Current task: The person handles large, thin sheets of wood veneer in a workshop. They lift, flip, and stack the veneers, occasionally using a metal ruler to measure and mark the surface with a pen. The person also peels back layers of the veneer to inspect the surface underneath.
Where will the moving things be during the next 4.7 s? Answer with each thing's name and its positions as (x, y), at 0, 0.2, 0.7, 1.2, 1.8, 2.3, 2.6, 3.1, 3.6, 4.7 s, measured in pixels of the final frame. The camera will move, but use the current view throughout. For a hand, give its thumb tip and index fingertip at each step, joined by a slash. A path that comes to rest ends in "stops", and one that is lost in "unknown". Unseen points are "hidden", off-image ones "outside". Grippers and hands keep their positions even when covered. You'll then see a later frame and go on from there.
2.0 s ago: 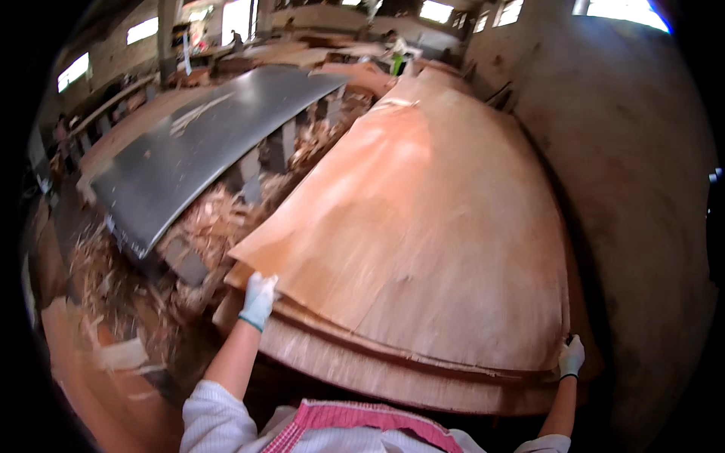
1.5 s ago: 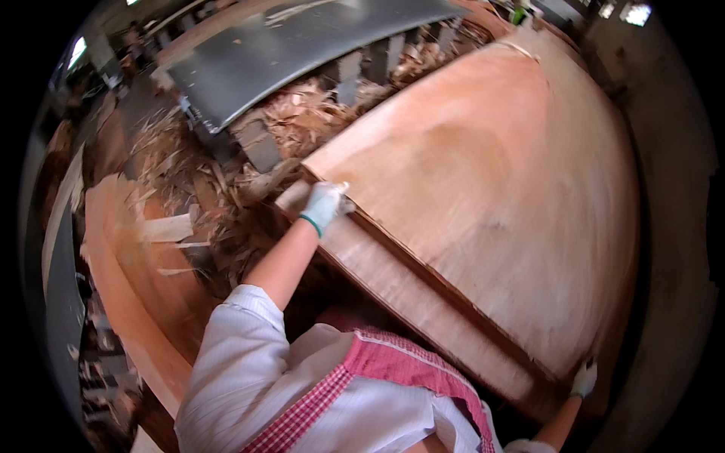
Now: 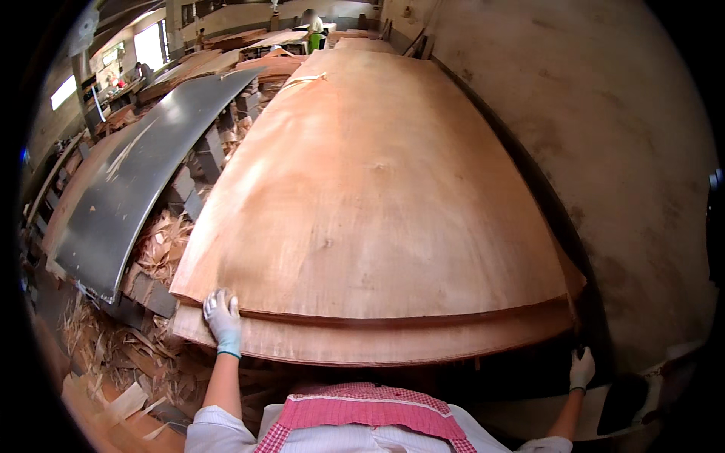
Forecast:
large veneer sheet with pink patch: (368, 170) (379, 166) (349, 149) stops
long bamboo stick: (549, 232) (535, 209) (496, 159) (301, 177) (187, 191) (171, 170) (144, 162) (137, 155) (222, 61) (222, 61)
small black knife: (580, 351) (594, 311) (553, 274) (320, 319) (174, 266) (147, 213) (171, 218) (186, 186) (235, 137) (243, 132)
narrow veneer scrap strip: (300, 79) (300, 79) (300, 79) (300, 79) (300, 79) (300, 79) (300, 79) (300, 79) (300, 79) (305, 109)
left hand: (235, 299)/(225, 291) (233, 298)/(225, 291) (238, 298)/(229, 291) (202, 329)/(210, 321) (136, 293)/(142, 298) (123, 239)/(126, 243) (115, 223)/(116, 225) (108, 237)/(107, 237) (183, 128)/(186, 125) (330, 88)/(329, 91)
right hand: (576, 349)/(583, 348) (591, 314)/(598, 314) (551, 277)/(558, 282) (299, 287)/(304, 300) (161, 237)/(167, 252) (141, 207)/(145, 215) (175, 195)/(173, 202) (191, 171)/(190, 178) (238, 128)/(236, 133) (248, 129)/(247, 135)

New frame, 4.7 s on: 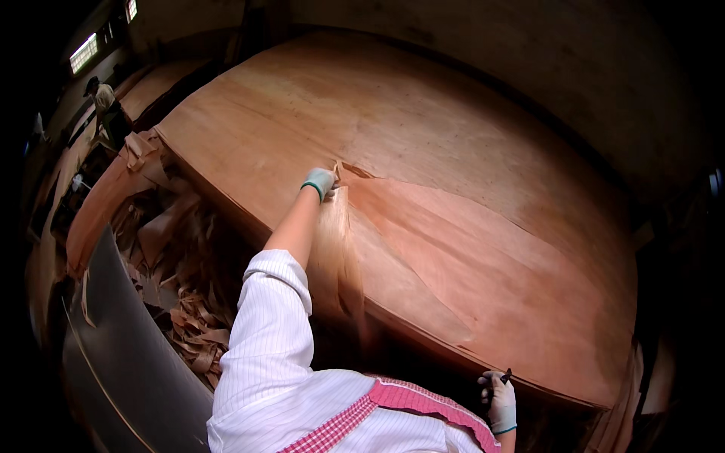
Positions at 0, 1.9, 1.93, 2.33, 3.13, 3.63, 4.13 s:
small black knife: (498, 383) (462, 378) (462, 378) (451, 363) (417, 352) (416, 352) (443, 350)
left hand: (335, 175)/(337, 181) (333, 161)/(334, 159) (333, 161)/(334, 159) (325, 162)/(332, 157) (349, 177)/(346, 170) (337, 182)/(342, 176) (360, 249)/(367, 240)
right hand: (497, 374)/(487, 376) (457, 372)/(449, 374) (457, 372)/(449, 374) (442, 361)/(436, 364) (407, 349)/(402, 352) (407, 349)/(402, 352) (445, 324)/(429, 335)

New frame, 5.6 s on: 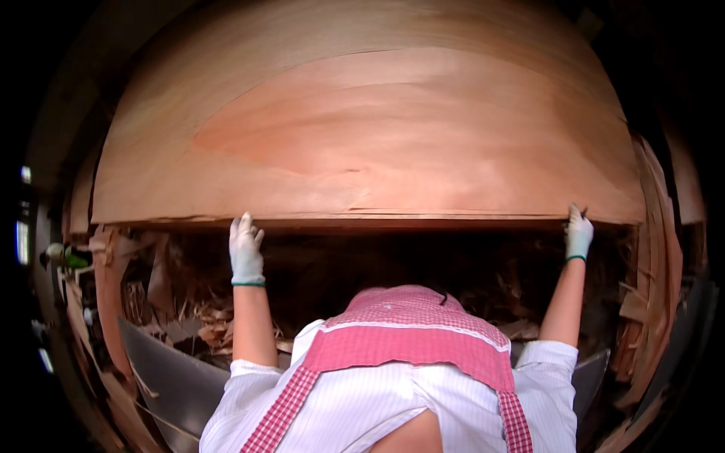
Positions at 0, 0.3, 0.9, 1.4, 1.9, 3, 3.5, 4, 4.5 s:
large veneer sheet with pink patch: (340, 102) (279, 116) (298, 105) (459, 76) (384, 152) stops
long bamboo stick: (170, 425) (170, 425) (170, 425) (170, 425) (170, 425) (170, 425) (170, 425) outside (587, 451)
small black knife: (583, 214) (589, 200) (577, 219) (565, 237) (599, 310) (549, 397) (547, 399) (534, 401) (612, 393)
left hand: (246, 212)/(242, 216) (242, 199)/(251, 217) (265, 195)/(271, 203) (239, 196)/(240, 191) (471, 164)/(471, 152) (655, 256)/(653, 259) (660, 291)/(659, 294) (646, 358)/(643, 360) (629, 392)/(624, 390)
right hand: (573, 202)/(568, 219) (579, 193)/(576, 197) (573, 213)/(568, 212) (581, 211)/(577, 215) (611, 300)/(607, 292) (569, 375)/(559, 380) (555, 408)/(549, 405) (536, 414)/(529, 408) (615, 390)/(612, 393)

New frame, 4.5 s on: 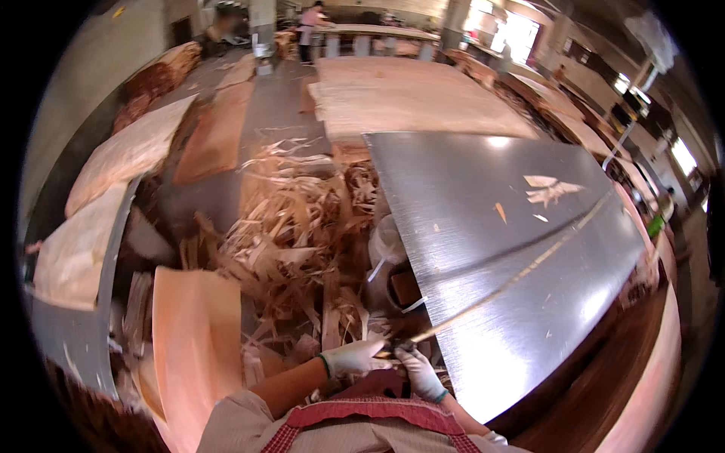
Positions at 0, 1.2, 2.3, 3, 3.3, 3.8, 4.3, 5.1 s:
long bamboo stick: (527, 270) (377, 86) (337, 66) (352, 94) (353, 87) (354, 99) (355, 97) (361, 89)
small black knife: (406, 349) (310, 153) (325, 134) (330, 145) (340, 135) (330, 151) (331, 146) (334, 107)
torn veneer sheet with long gap: (419, 113) (419, 113) (419, 113) (357, 118) (357, 111) (356, 118) (358, 115) (363, 91)
left hand: (395, 364)/(387, 360) (243, 166)/(245, 167) (316, 93)/(314, 96) (312, 118)/(310, 119) (317, 114)/(317, 116) (322, 125)/(322, 127) (322, 123)/(322, 125) (314, 117)/(312, 118)
right hand: (402, 356)/(395, 348) (318, 139)/(317, 140) (324, 132)/(324, 133) (329, 144)/(330, 147) (339, 134)/(340, 136) (329, 148)/(329, 153) (330, 144)/(332, 148) (333, 106)/(336, 107)

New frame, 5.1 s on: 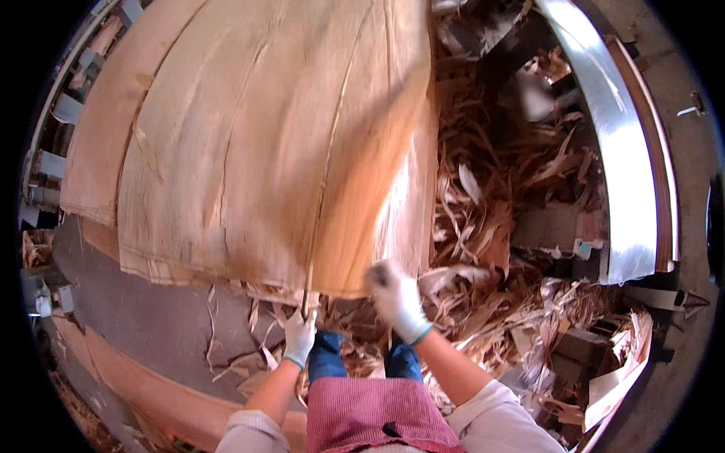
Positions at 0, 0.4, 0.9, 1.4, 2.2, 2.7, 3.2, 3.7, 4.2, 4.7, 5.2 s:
long bamboo stick: (331, 147) (312, 183) (280, 255) (244, 362) (279, 354) (274, 361) (341, 388) outside (573, 434) (631, 373) (649, 323)
small black knife: (379, 277) (234, 258) (259, 259) (288, 242) (315, 250) (302, 250) hidden hidden hidden hidden hidden
torn veneer sheet with long gap: (294, 136) (200, 114) (112, 140) (159, 177) (87, 175) (74, 92) hidden hidden hidden (693, 140) (691, 135)
left hand: (312, 312)/(312, 316) (324, 311)/(321, 302) (273, 294)/(277, 303) (247, 319)/(268, 310) (112, 212)/(117, 208) (102, 142)/(108, 123) (683, 109)/(680, 122) (691, 304)/(692, 307) unknown
right hand: (374, 281)/(375, 271) (239, 264)/(243, 254) (249, 260)/(254, 256) (269, 247)/(275, 239) (297, 247)/(304, 246) (286, 247)/(299, 253) (339, 264)/(346, 244) (517, 351)/(499, 320) (605, 331)/(602, 311) (654, 289)/(652, 270) (661, 254)/(657, 239)

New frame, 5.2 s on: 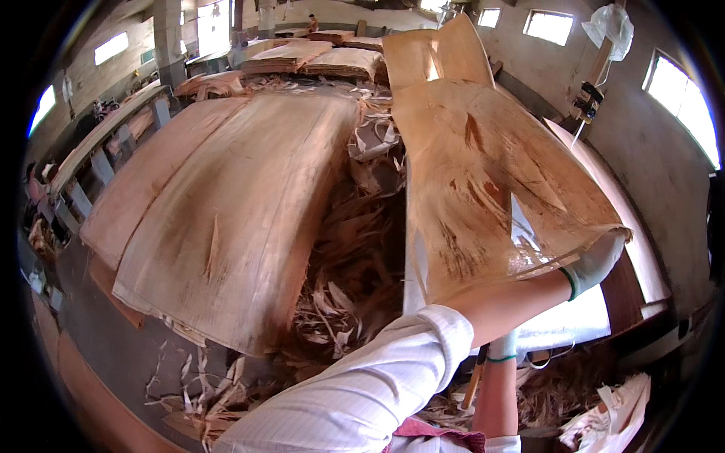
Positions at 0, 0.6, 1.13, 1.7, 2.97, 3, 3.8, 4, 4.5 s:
long bamboo stick: (471, 387) (604, 338) (610, 327) stops
small black knife: hidden (573, 300) (583, 302) (582, 298) (520, 280) (521, 279) (540, 266) (545, 268) (530, 283)
torn veneer sheet with long gap: (476, 153) (536, 206) (524, 224) (531, 235) (506, 234) (505, 233) (521, 234) (529, 234) (529, 236)
left hand: (623, 236)/(623, 243) (576, 273)/(571, 275) (507, 329)/(502, 326) (510, 319)/(506, 317) (432, 341)/(437, 343) (432, 339)/(438, 342) (418, 329)/(404, 327) (441, 320)/(420, 315) (509, 297)/(501, 288)
right hand: (505, 306)/(506, 294) (565, 297)/(564, 300) (574, 303)/(573, 305) (576, 298)/(575, 300) (519, 283)/(518, 282) (520, 281)/(519, 280) (537, 266)/(537, 266) (541, 270)/(539, 273) (530, 282)/(530, 282)

